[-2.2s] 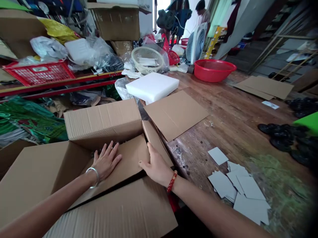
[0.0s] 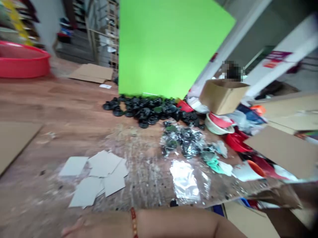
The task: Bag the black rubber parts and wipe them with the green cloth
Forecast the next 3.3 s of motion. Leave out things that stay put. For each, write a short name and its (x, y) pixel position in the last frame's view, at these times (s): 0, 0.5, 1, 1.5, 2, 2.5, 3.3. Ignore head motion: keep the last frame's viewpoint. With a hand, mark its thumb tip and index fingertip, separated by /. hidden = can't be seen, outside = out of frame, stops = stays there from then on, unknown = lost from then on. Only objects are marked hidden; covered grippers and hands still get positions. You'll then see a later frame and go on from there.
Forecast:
bagged black rubber part: hidden (174, 151) (169, 153) (125, 200) (107, 203) (136, 204) (135, 213)
small grey cardboard square: hidden hidden hidden (130, 169) (120, 154) (134, 198) (139, 216)
bagged black rubber part: (171, 143) (171, 143) (171, 143) (171, 143) (171, 143) (171, 143) (129, 195)

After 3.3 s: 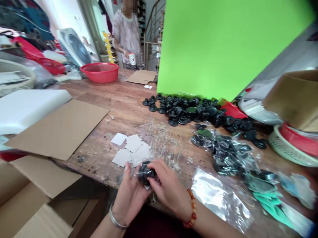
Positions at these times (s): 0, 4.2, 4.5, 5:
bagged black rubber part: (144, 181) hidden hidden (23, 189)
bagged black rubber part: (146, 173) hidden hidden (29, 184)
bagged black rubber part: hidden (193, 172) (141, 179) (123, 167)
left hand: (137, 162)/(147, 164) (166, 176)/(159, 157) (137, 170)/(139, 162) (125, 165)/(123, 156)
right hand: (152, 180)/(146, 172) (198, 173)/(196, 169) (147, 166)/(144, 163) (137, 148)/(138, 142)

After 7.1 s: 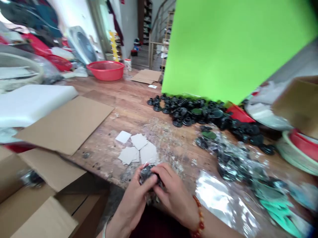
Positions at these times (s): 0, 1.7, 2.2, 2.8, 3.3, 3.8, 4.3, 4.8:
bagged black rubber part: (148, 183) (36, 192) hidden hidden hidden hidden hidden hidden
bagged black rubber part: (149, 174) (52, 184) hidden hidden hidden hidden hidden (45, 185)
small grey cardboard square: hidden hidden hidden (151, 152) (151, 152) (155, 160) hidden hidden
bagged black rubber part: hidden hidden hidden (229, 164) (210, 154) (172, 163) (145, 173) (139, 176)
bagged black rubber part: hidden hidden hidden hidden hidden (205, 159) (205, 159) (174, 161)
left hand: (155, 173)/(152, 165) (56, 187)/(39, 186) unknown
right hand: (157, 186)/(148, 176) (20, 232)/outside (111, 199)/(104, 197) (230, 157)/(230, 151) (210, 151)/(207, 149) (175, 163)/(172, 157) (148, 184)/(148, 162) (176, 158)/(173, 154)

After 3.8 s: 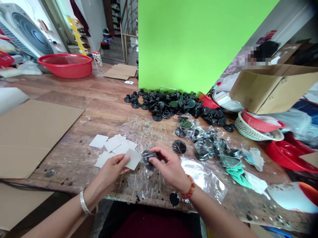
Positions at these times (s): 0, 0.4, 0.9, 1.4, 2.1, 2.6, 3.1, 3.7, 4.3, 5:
bagged black rubber part: (149, 159) (122, 176) (114, 181) outside hidden hidden hidden hidden hidden hidden
bagged black rubber part: (179, 147) (179, 147) (150, 156) outside hidden hidden hidden hidden hidden hidden
bagged black rubber part: hidden hidden hidden hidden hidden hidden hidden (185, 160) (118, 167) (113, 167)
left hand: (133, 156)/(133, 161) (129, 174)/(132, 166) (110, 193)/(112, 173) outside unknown
right hand: (152, 158)/(149, 153) (127, 187)/(123, 164) (155, 152)/(152, 149) (0, 225)/outside outside outside (159, 172)/(153, 169) (185, 155)/(183, 151) (118, 154)/(124, 142) (128, 146)/(131, 143)

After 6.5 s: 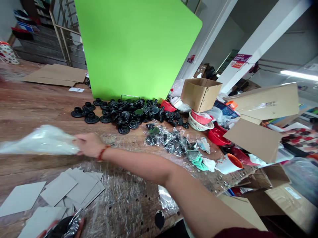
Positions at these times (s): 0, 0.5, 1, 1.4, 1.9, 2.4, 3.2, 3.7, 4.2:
bagged black rubber part: hidden hidden hidden outside outside (112, 205) (112, 210) (108, 216) (122, 214)
white pack of plastic bags: (42, 142) (193, 121) (199, 138) stops
small grey cardboard square: hidden hidden hidden (87, 192) (80, 184) (114, 213) (113, 217) (113, 221) (125, 214)
bagged black rubber part: hidden hidden hidden hidden hidden (157, 133) (157, 133) (152, 129) (128, 199)
right hand: (74, 144)/(69, 146) (204, 125)/(200, 127) (177, 139)/(173, 136) (123, 181)/(121, 184) (94, 177)/(94, 176) (138, 169)/(136, 165) (165, 147)/(160, 142) (150, 132)/(153, 130) (138, 191)/(133, 197)

